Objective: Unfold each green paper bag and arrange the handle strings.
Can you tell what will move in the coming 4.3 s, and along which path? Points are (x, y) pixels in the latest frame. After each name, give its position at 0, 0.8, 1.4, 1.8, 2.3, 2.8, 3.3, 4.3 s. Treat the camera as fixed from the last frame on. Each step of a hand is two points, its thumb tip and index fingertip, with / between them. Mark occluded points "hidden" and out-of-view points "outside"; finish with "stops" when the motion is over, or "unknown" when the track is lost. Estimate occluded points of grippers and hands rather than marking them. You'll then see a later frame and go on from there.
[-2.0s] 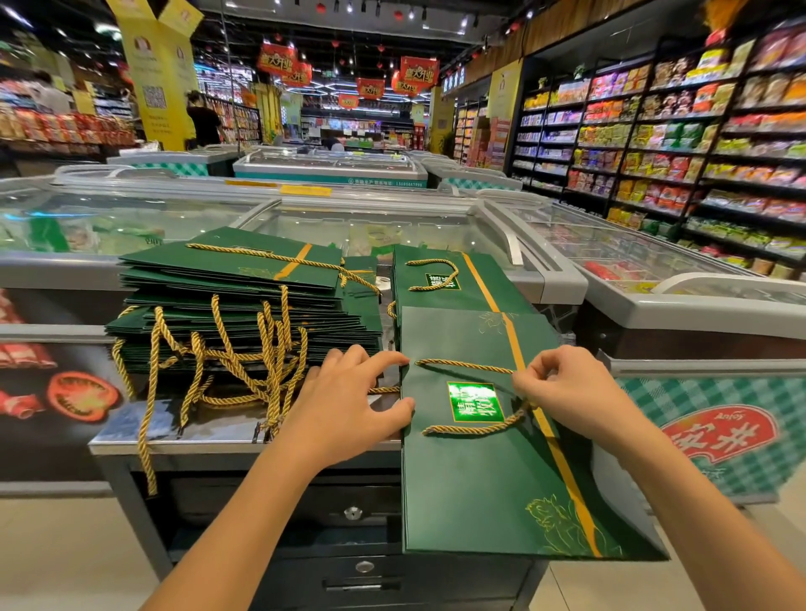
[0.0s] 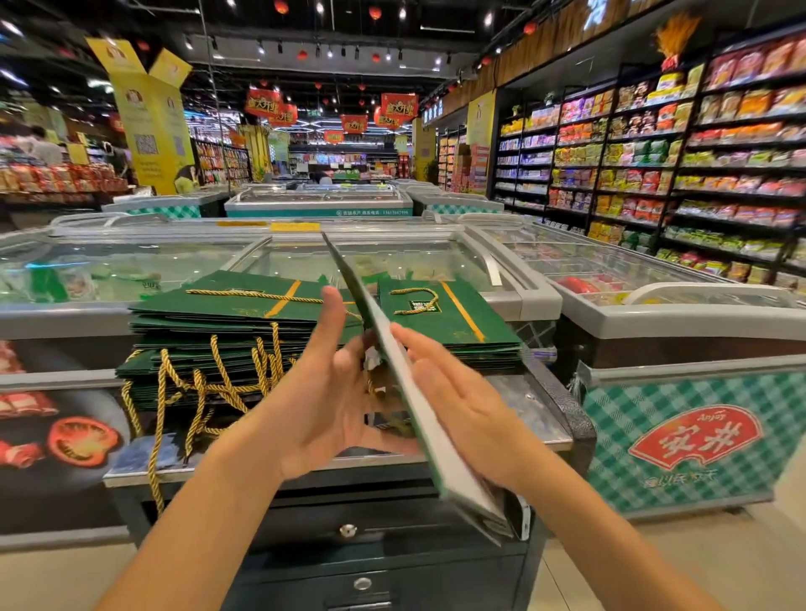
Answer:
green paper bag with gold rope handles: (409, 384) (363, 368) (452, 367) (444, 385) (440, 393) (437, 395) stops
left hand: (352, 287)/(422, 341) (287, 321)/(283, 342) (380, 376)/(370, 340) (423, 395)/(410, 359) (419, 414)/(411, 360) (414, 420)/(408, 365) (426, 421)/(422, 385) (469, 410)/(471, 406)
right hand: (409, 358)/(392, 319) (458, 352)/(455, 310) (505, 348)/(510, 319) (496, 372)/(508, 347) (518, 399)/(516, 383) (513, 351)/(517, 384) (458, 351)/(443, 366) (463, 355)/(443, 371)

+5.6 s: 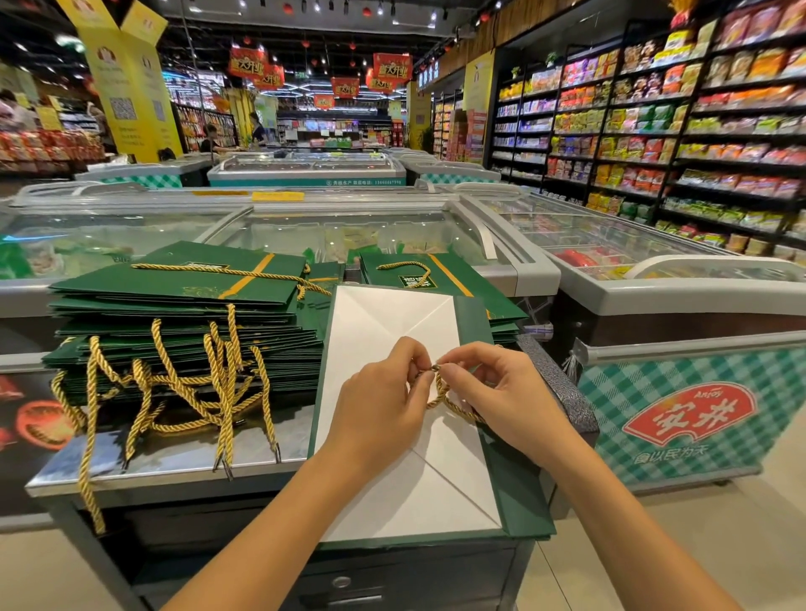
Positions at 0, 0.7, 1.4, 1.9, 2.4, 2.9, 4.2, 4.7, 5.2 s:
green paper bag with gold rope handles: (422, 403) (422, 399) (422, 396) (423, 403) (424, 403) (430, 407) (434, 420) stops
left hand: (432, 371)/(428, 369) (430, 367)/(435, 364) (465, 325)/(477, 321) (476, 322)/(479, 318) (476, 327)/(479, 319) (483, 335)/(486, 324) (506, 362)/(506, 323) (513, 373)/(496, 351) (458, 359)/(454, 364)
right hand: (446, 368)/(439, 370) (520, 354)/(499, 349) (495, 348)/(490, 320) (497, 353)/(494, 327) (500, 351)/(495, 328) (506, 335)/(495, 324) (538, 327)/(532, 310) (534, 334)/(522, 305) (481, 386)/(486, 335)

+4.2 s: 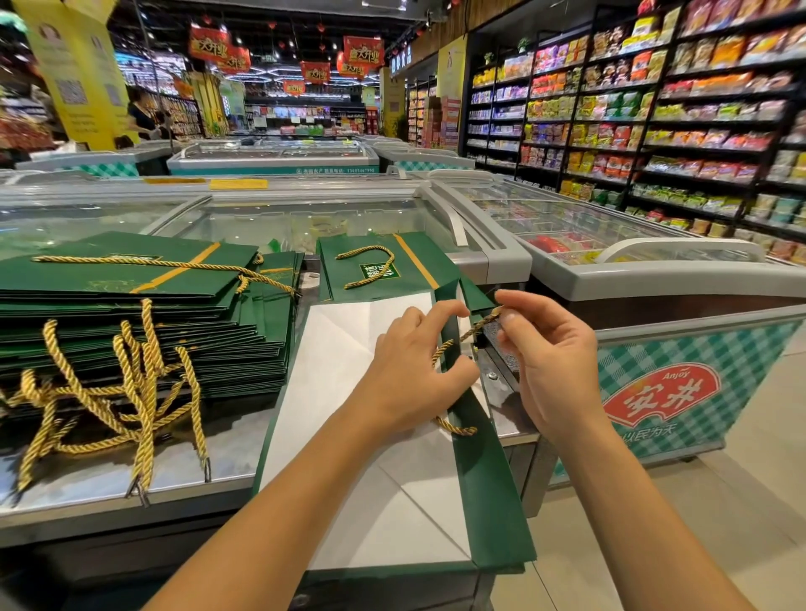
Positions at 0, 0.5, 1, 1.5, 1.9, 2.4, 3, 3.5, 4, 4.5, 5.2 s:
green paper bag with gold rope handles: (393, 422) (397, 420) (389, 423) (369, 432) (369, 434) (357, 411) hidden (389, 189) (384, 228) (364, 238) (364, 238)
green paper bag with gold rope handles: (116, 265) (116, 265) (116, 265) (116, 265) (116, 265) (116, 265) (116, 265) (116, 265) (116, 265) (116, 265) (151, 266)
left hand: (470, 355)/(470, 312) (479, 366)/(461, 343) (420, 353)/(416, 358) (349, 340)/(338, 367) (326, 381)/(303, 378) (290, 359)/(286, 335) (267, 173)/(291, 170) (359, 254)/(342, 234) (385, 256)/(370, 239) (383, 286)/(370, 265) (54, 244)/(13, 262)
right hand: (504, 315)/(498, 297) (501, 323)/(487, 292) (445, 382)/(451, 326) (446, 385)/(451, 326) (443, 380)/(470, 345) (482, 347)/(484, 334) (578, 137)/(532, 165) (455, 249)/(457, 241) (403, 256)/(418, 243) (398, 289)/(411, 269) (191, 252)/(254, 286)

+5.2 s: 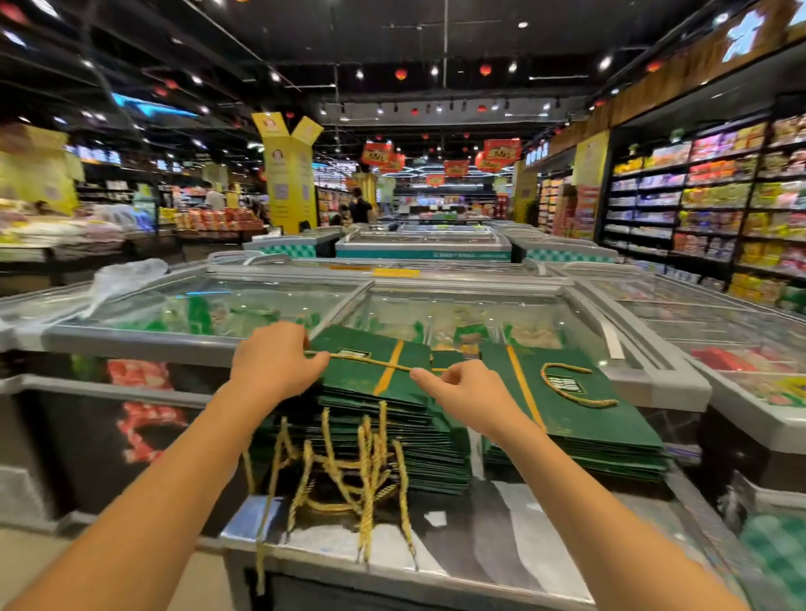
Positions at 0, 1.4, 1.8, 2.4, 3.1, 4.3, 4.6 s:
green paper bag with gold rope handles: (368, 364) (562, 442) (560, 465) (562, 461) (584, 534) (604, 587) (610, 597)
left hand: (329, 352)/(304, 361) (486, 492)/(476, 447) (492, 492)/(481, 453) (495, 495)/(478, 456) (518, 603)/(502, 523) (505, 501)/(500, 482) (501, 500)/(504, 478)
right hand: (412, 368)/(450, 400) (651, 501)/(664, 490) (642, 540)/(667, 531) (671, 491)/(690, 510) (529, 452)/(536, 452) (532, 483)/(526, 479) (532, 480)/(527, 477)

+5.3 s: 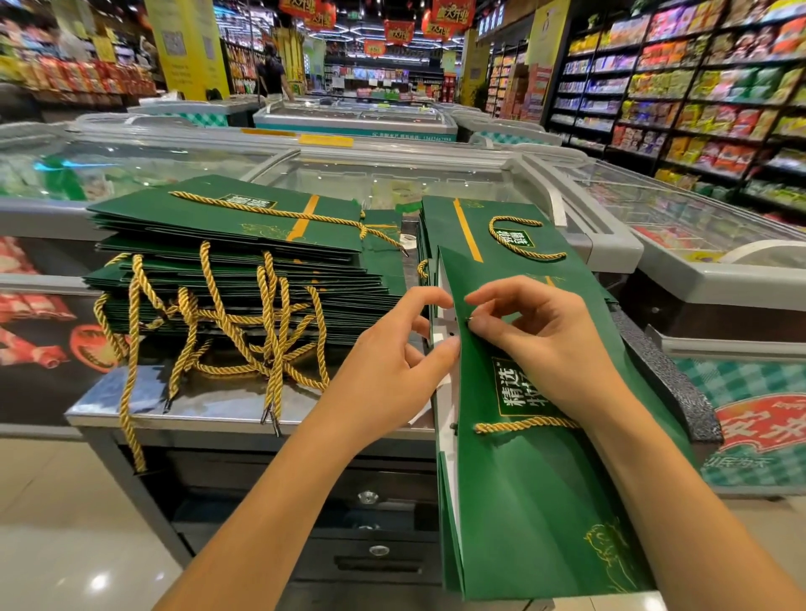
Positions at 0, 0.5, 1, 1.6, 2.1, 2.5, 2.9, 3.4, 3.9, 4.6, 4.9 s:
green paper bag with gold rope handles: (560, 422) (564, 414) (563, 415) (559, 414) (555, 410) (555, 408) (552, 410) (549, 409) (556, 398) (594, 384) (602, 350)
left hand: (454, 337)/(457, 302) (463, 338)/(463, 308) (446, 328)/(453, 330) (401, 317)/(410, 326) (458, 376)/(454, 319) (457, 378)/(454, 319) (457, 380)/(450, 313) (458, 378)/(450, 305) (452, 368)/(453, 341) (504, 232)/(524, 217) (483, 259)/(562, 204)
right hand: (473, 324)/(467, 304) (475, 321)/(457, 316) (468, 327)/(448, 324) (466, 338)/(434, 321) (503, 370)/(517, 358) (540, 374)/(552, 374) (560, 380)/(574, 381) (580, 360)/(579, 355) (590, 354)/(583, 348) (561, 227)/(535, 234) (584, 180)/(562, 190)

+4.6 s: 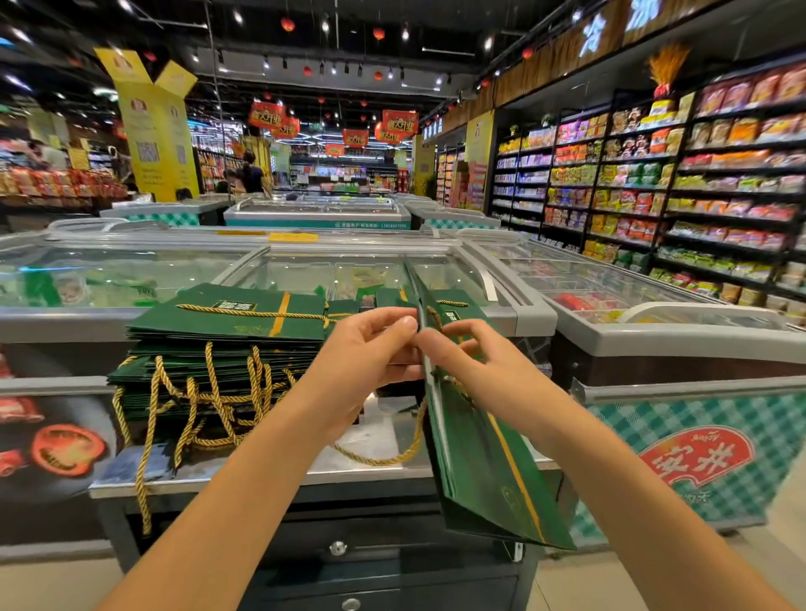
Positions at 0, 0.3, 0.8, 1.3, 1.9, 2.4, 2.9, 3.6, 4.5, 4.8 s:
green paper bag with gold rope handles: (472, 416) (472, 393) (460, 371) (448, 410) (453, 416) (452, 421) (456, 429) (461, 434) stops
left hand: (412, 326)/(425, 316) (402, 344)/(442, 309) (415, 322)/(425, 269) (392, 423)/(407, 420) (381, 425)/(396, 423) (393, 443)/(414, 433) (444, 394)/(452, 398) (484, 356)/(490, 351) (484, 350)/(489, 344) (490, 352)/(496, 345)
right hand: (429, 328)/(434, 325) (436, 304)/(442, 300) (505, 308)/(493, 292) (517, 398)/(503, 382) (418, 440)/(420, 442) (458, 410)/(464, 416) (483, 397)/(471, 391) (500, 365)/(499, 358) (502, 356)/(491, 351) (501, 357)/(490, 353)

